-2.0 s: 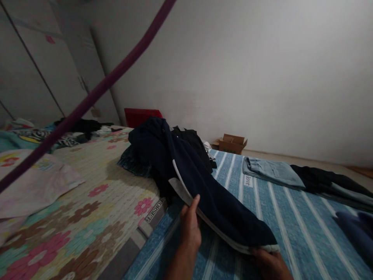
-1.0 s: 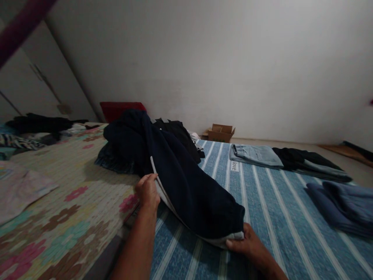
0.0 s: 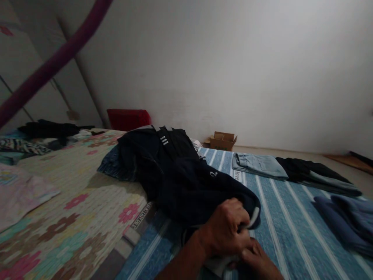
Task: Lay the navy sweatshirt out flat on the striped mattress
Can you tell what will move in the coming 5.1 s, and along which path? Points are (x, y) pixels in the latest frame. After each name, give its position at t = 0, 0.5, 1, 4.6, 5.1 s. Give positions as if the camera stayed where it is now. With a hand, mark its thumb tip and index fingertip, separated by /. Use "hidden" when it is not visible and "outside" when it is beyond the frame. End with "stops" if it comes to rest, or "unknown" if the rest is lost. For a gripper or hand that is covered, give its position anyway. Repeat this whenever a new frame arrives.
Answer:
navy sweat garment with grey panels and white logo: (201, 194) (211, 216) (207, 216) (227, 225) (235, 228)
left hand: (238, 230)/(239, 230) (250, 279)/(247, 277) (254, 273)/(247, 275) unknown
right hand: (238, 254)/(232, 262) (263, 242)/(269, 254) (218, 194)/(222, 191) outside outside

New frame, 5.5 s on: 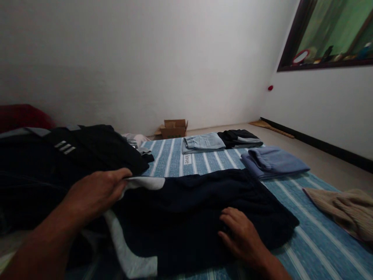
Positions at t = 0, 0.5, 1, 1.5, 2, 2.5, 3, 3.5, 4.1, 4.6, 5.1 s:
navy sweat garment with grey panels and white logo: (186, 218) (193, 208) (200, 207) (198, 206) (201, 205) (199, 202) (198, 204) (198, 203) (198, 203) (200, 204) (197, 207)
right hand: (224, 232)/(219, 220) (221, 240)/(214, 225) (220, 240)/(214, 225) (243, 174)/(241, 173) (230, 170)/(232, 168) (257, 155)/(258, 155) (243, 174)/(244, 172) (266, 182)/(270, 192) (268, 184)/(270, 180) (270, 199)/(278, 197) (271, 205)/(274, 194)

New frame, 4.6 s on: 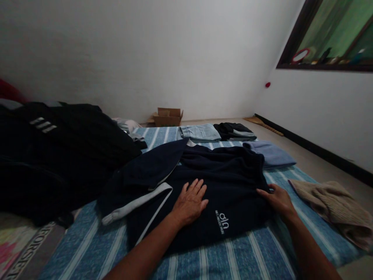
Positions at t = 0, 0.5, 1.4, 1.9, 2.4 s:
navy sweat garment with grey panels and white logo: (192, 191) (189, 194) (194, 199) (194, 201) (193, 206)
left hand: (206, 201)/(207, 187) (205, 208)/(205, 193) (140, 250)/(159, 240) (128, 263)/(149, 249) (124, 254)/(136, 242)
right hand: (258, 188)/(265, 187) (258, 193)/(262, 184) (214, 237)/(203, 229) (219, 246)/(204, 241) (213, 252)/(198, 248)

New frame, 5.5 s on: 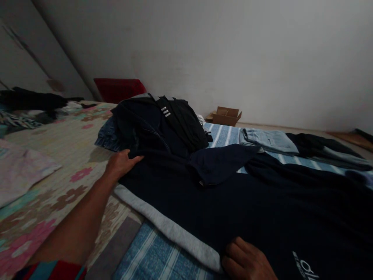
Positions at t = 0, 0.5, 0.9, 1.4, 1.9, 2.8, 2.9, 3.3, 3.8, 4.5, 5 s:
navy sweat garment with grey panels and white logo: (239, 208) (225, 200) (233, 195) (233, 193) (233, 195) (241, 201) (237, 200) (233, 200) (230, 195) stops
right hand: (226, 262)/(226, 269) (222, 263)/(226, 264) (339, 239)/(332, 228) outside outside (290, 220)/(283, 209) (288, 221)/(283, 209) (286, 217)/(287, 204) (302, 190)/(296, 180) (301, 183)/(297, 183) (292, 203)/(284, 194)

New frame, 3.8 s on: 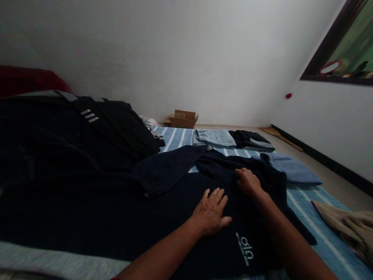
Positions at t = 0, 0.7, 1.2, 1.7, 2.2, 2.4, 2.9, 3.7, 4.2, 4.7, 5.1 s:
navy sweat garment with grey panels and white logo: (184, 204) (182, 203) (184, 203) (183, 202) (183, 201) (183, 202) (185, 199) (195, 194) stops
right hand: (239, 180)/(235, 172) (238, 174)/(236, 175) (233, 193)/(228, 187) (236, 199)/(238, 191) (234, 202)/(240, 190) (234, 202)/(240, 191) (256, 193)/(255, 191) (277, 181)/(278, 184) (279, 199)/(280, 194) (293, 205)/(292, 199) (280, 231)/(274, 228)

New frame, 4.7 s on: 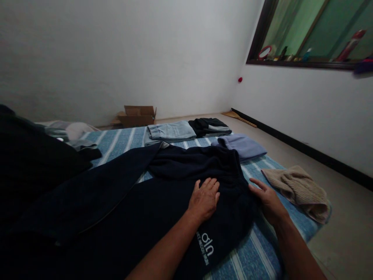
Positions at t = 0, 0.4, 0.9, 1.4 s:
left hand: (220, 194)/(222, 185) (220, 193)/(222, 184) (226, 199)/(221, 184) (228, 204)/(225, 187)
right hand: (247, 187)/(248, 180) (236, 222)/(233, 218) (236, 233)/(235, 234) (251, 207)/(256, 217)

